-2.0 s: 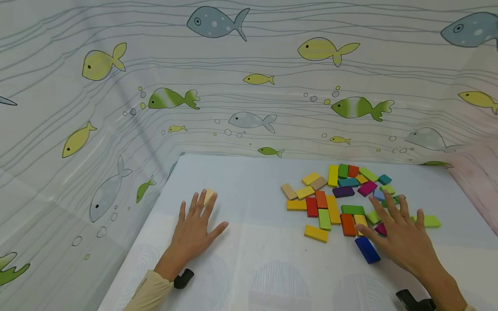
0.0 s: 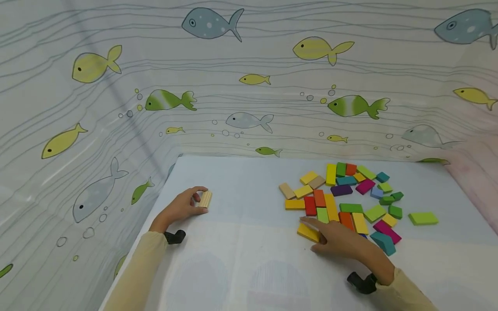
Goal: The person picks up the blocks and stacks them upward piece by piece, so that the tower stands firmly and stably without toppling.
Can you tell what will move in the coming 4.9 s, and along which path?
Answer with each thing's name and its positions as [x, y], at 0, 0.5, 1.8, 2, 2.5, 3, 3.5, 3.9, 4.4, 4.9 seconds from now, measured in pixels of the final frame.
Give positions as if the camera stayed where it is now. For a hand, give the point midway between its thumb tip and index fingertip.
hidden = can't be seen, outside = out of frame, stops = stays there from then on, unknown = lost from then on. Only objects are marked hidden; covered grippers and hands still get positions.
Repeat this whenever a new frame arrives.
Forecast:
pale striped wooden block: [205, 200] [205, 201] [240, 222] stops
golden yellow block: [309, 232] [313, 233] [251, 223] stops
golden yellow block: [295, 204] [295, 204] [295, 204] [295, 204] [289, 205] [291, 209] [287, 216] [261, 225] stops
left hand: [202, 201] [202, 203] [240, 225] stops
right hand: [302, 238] [307, 236] [244, 227] [242, 226] [273, 209] [284, 211] [279, 219] [255, 229] [254, 216] [281, 194]

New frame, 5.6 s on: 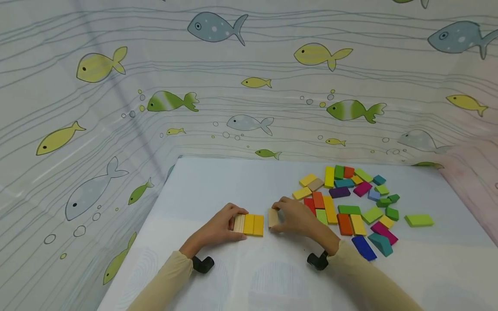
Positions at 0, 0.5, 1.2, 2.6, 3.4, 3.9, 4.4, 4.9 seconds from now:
light yellow block: [302, 194] [302, 194] [298, 196] [246, 210] stops
light yellow block: [307, 181] [307, 181] [307, 181] [307, 181] [302, 183] [299, 184] [273, 204] [264, 210]
right hand: [266, 222] [264, 219] [296, 199] [247, 206] [299, 184] [298, 187] [271, 207] [261, 211]

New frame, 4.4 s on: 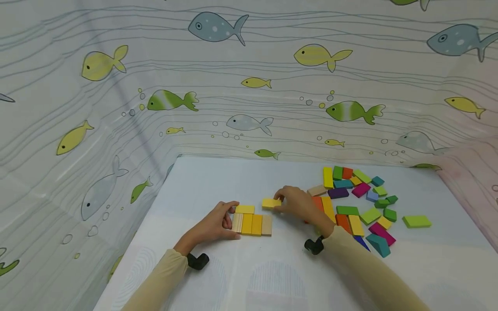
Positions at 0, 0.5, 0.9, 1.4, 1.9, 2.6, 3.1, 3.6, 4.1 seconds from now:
light yellow block: [272, 204] [263, 210] stops
red block: [308, 212] [308, 212] [308, 211] [309, 211] [307, 214] [299, 213] [289, 213] [256, 235] [240, 239]
right hand: [270, 207] [260, 211] [272, 210] [300, 214] [301, 217] [293, 217] [288, 220] [254, 240] [239, 243]

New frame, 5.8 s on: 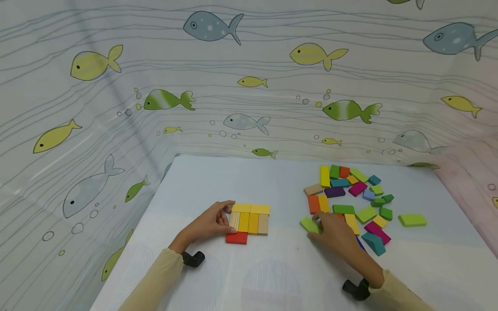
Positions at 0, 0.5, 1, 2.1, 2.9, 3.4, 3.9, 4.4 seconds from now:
light green block: [310, 225] [289, 234] [258, 240] stops
orange block: [314, 204] [314, 204] hidden [314, 204] [300, 204] [252, 216] [238, 220] [239, 220]
right hand: [308, 231] [287, 239] [257, 243] [306, 206] [295, 206] [246, 220] [232, 222] [270, 196]

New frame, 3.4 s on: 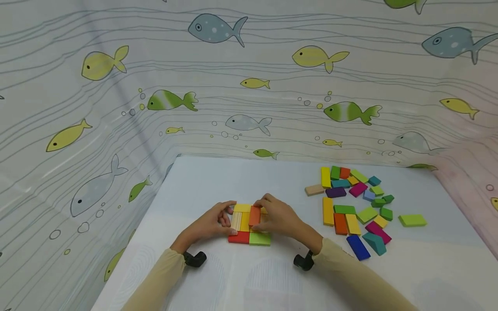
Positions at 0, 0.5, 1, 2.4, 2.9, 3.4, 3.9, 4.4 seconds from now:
orange block: [254, 216] [240, 219] stops
tan wooden block: [314, 190] [314, 190] [314, 190] [309, 195] [282, 209] [262, 221] [259, 225] [259, 225]
right hand: [249, 220] [235, 222] [272, 196] [306, 197] [277, 211] [256, 224] [261, 214] [317, 205]

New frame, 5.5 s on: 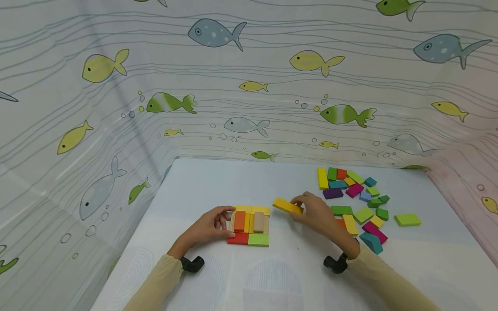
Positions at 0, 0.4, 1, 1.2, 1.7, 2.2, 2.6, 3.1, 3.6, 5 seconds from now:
long golden yellow block: [287, 206] [253, 214] stops
long bright yellow block: [323, 179] [323, 179] [323, 179] [323, 179] [320, 173] [314, 179] [287, 188] [253, 220] [248, 224] [249, 225]
right hand: [286, 212] [253, 218] [247, 217] [249, 211] [311, 179] [315, 186] [287, 194] [253, 225] [248, 228] [305, 206]

